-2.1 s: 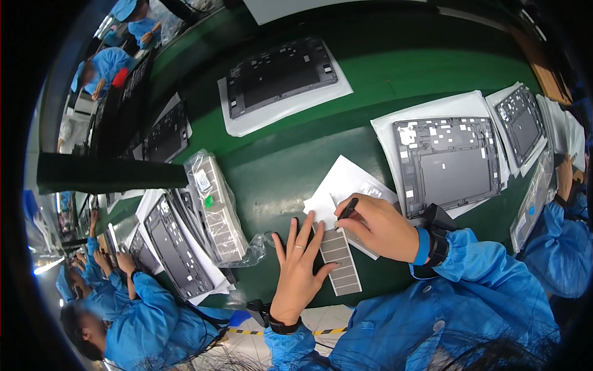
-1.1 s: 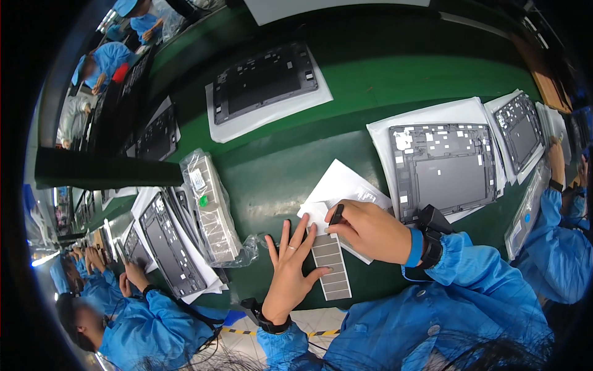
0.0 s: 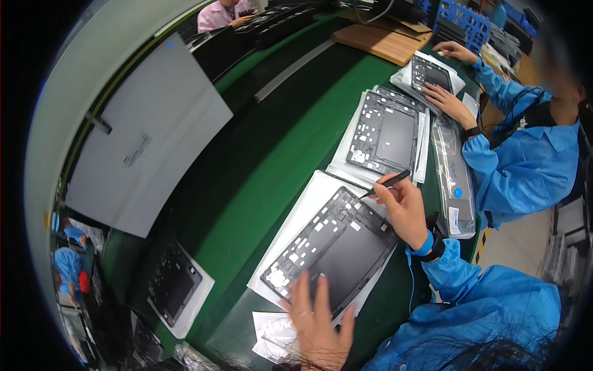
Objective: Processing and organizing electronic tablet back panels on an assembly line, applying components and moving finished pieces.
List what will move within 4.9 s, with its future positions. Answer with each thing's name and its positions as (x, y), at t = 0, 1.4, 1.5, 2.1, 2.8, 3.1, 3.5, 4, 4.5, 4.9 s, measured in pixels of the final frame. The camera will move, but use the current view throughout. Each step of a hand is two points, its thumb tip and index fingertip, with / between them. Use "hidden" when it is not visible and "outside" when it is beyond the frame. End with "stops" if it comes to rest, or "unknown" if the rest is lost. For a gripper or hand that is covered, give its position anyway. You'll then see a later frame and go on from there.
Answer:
black tweezers: (389, 183) (383, 197) (383, 196) (412, 189) (374, 194) (385, 192) (373, 236) (352, 293) (329, 342) (304, 328)
tablet back panel with white liner: (331, 252) (331, 252) (331, 252) (331, 252) (327, 256) (331, 253) (337, 242) (219, 218) (200, 257) (200, 257)
left hand: (355, 308)/(319, 279) (389, 256)/(363, 226) (390, 256)/(363, 225) (379, 231)/(366, 207) (262, 287)/(259, 288) (288, 286)/(266, 269) (276, 269)/(278, 251) (180, 237)/(187, 229) (261, 340)/(239, 318) (302, 354)/(264, 342)
right hand: (378, 187)/(378, 183) (372, 203)/(373, 196) (373, 203)/(374, 196) (396, 189)/(397, 182) (374, 203)/(374, 191) (381, 195)/(380, 187) (405, 183)/(405, 170) (393, 236)/(387, 213) (330, 352)/(323, 349) (301, 342)/(297, 334)

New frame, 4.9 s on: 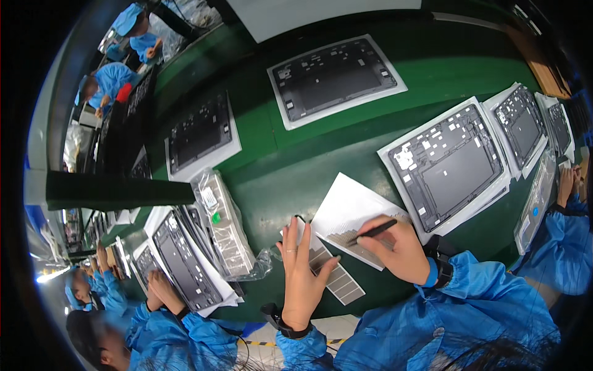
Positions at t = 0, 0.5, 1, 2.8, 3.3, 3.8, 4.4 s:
black tweezers: (374, 231) (364, 222) (375, 228) (447, 136) (455, 134) (457, 134) (431, 158)
left hand: (336, 264)/(310, 225) (357, 255)/(321, 217) (352, 253)/(323, 211) (441, 196)/(432, 150) (444, 195)/(430, 147) (444, 198)/(433, 150) (358, 211)/(350, 149)
right hand: (360, 246)/(360, 235) (353, 232)/(355, 221) (360, 238)/(361, 228) (437, 134)/(438, 132) (443, 131)/(443, 128) (447, 132)/(447, 127) (414, 169)/(415, 155)

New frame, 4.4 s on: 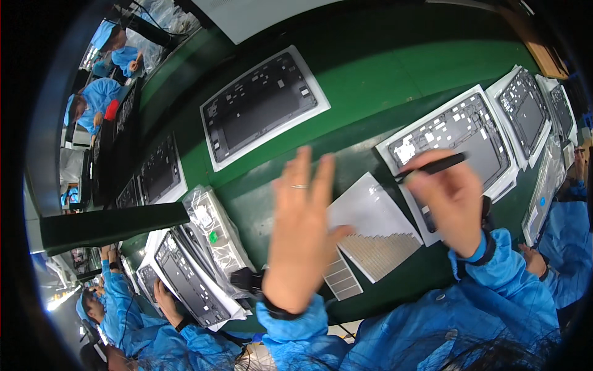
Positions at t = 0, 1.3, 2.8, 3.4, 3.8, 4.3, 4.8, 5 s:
black tweezers: (434, 166) (317, 214) (497, 118) (520, 122) (491, 112) (505, 124) (507, 129) (498, 141)
tablet back panel with white liner: (450, 156) (450, 156) (450, 156) (450, 156) (446, 158) (448, 143) (335, 72) (330, 70)
left hand: (350, 230)/(332, 162) (293, 218)/(269, 154) (480, 172)/(480, 135) (479, 154)/(478, 125) (361, 158)/(347, 150) (384, 135)/(377, 119) (261, 72)/(268, 72) (261, 72)/(258, 72)
right hand: (414, 182)/(414, 162) (314, 230)/(311, 221) (490, 119)/(493, 116) (513, 116)/(513, 110) (480, 126)/(487, 108) (491, 120)/(499, 105) (498, 123)/(499, 111) (487, 143)/(483, 123)

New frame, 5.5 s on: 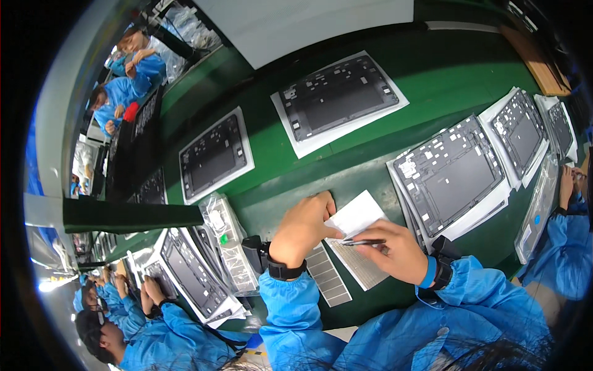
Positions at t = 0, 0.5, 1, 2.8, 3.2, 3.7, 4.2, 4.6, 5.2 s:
black tweezers: (363, 242) (379, 231) (393, 230) (452, 139) (458, 135) (464, 134) (456, 141) (332, 210) (365, 202)
left hand: (340, 237)/(329, 215) (343, 233)/(330, 210) (344, 233)/(334, 208) (444, 211)/(432, 169) (443, 201)/(430, 161) (451, 202)/(435, 162) (412, 190)/(395, 161) (321, 218)/(303, 199) (323, 213)/(309, 195)
right hand: (363, 248)/(358, 235) (371, 237)/(371, 230) (386, 234)/(384, 227) (443, 141)/(440, 141) (447, 137)/(443, 136) (456, 132)/(452, 130) (455, 141)/(451, 133) (328, 220)/(330, 212) (358, 212)/(357, 203)

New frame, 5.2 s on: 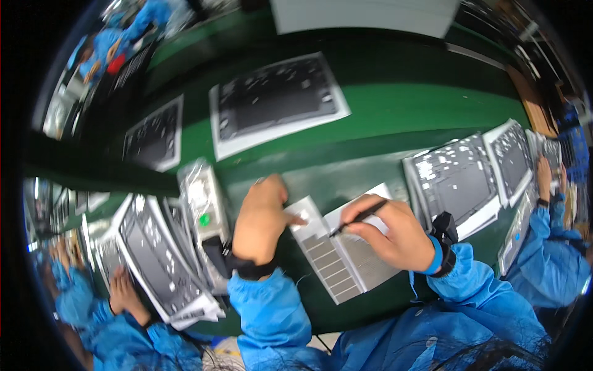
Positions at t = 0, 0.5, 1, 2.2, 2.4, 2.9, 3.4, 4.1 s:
black tweezers: (360, 216) (492, 159) (487, 159) (491, 159) (494, 156) (481, 155) (487, 160) (492, 161)
tablet back panel with white liner: (454, 182) (454, 182) (454, 182) (454, 182) (454, 182) (452, 178) (453, 175) (346, 79)
left hand: (295, 223)/(279, 200) (445, 212)/(438, 175) (465, 204)/(466, 169) (469, 190)/(473, 159) (464, 184)/(468, 157) (387, 166)/(376, 165) (412, 162)/(402, 148) (283, 59)/(276, 59)
right hand: (351, 229)/(351, 218) (488, 156)/(487, 154) (484, 156)/(482, 154) (488, 157)/(488, 154) (491, 155)/(492, 150) (473, 160)/(480, 146) (479, 159)/(485, 147) (489, 161)/(487, 151)

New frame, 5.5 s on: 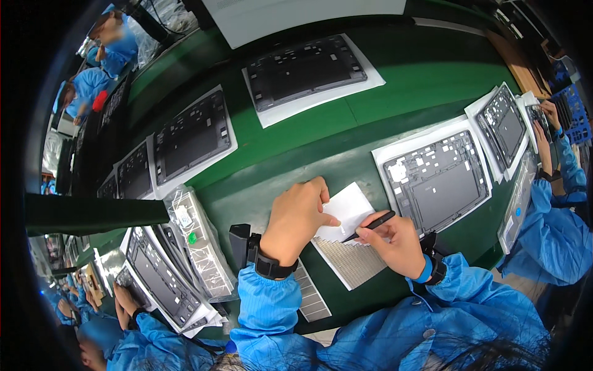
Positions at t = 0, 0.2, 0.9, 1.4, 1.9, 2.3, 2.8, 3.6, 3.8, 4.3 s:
black tweezers: (371, 225) (382, 224) (443, 146) (442, 146) (443, 146) (444, 145) (445, 145) (444, 146) (443, 146) (451, 139)
left hand: (334, 224)/(321, 204) (340, 220)/(327, 199) (427, 219)/(417, 177) (427, 224)/(416, 181) stops
right hand: (362, 232)/(362, 225) (372, 233)/(371, 223) (432, 148)/(431, 146) (430, 150)/(430, 148) (430, 149)/(430, 147) (431, 149)/(431, 146) (432, 148)/(431, 145) (431, 149)/(430, 146) (431, 148)/(430, 146) (439, 141)/(438, 138)

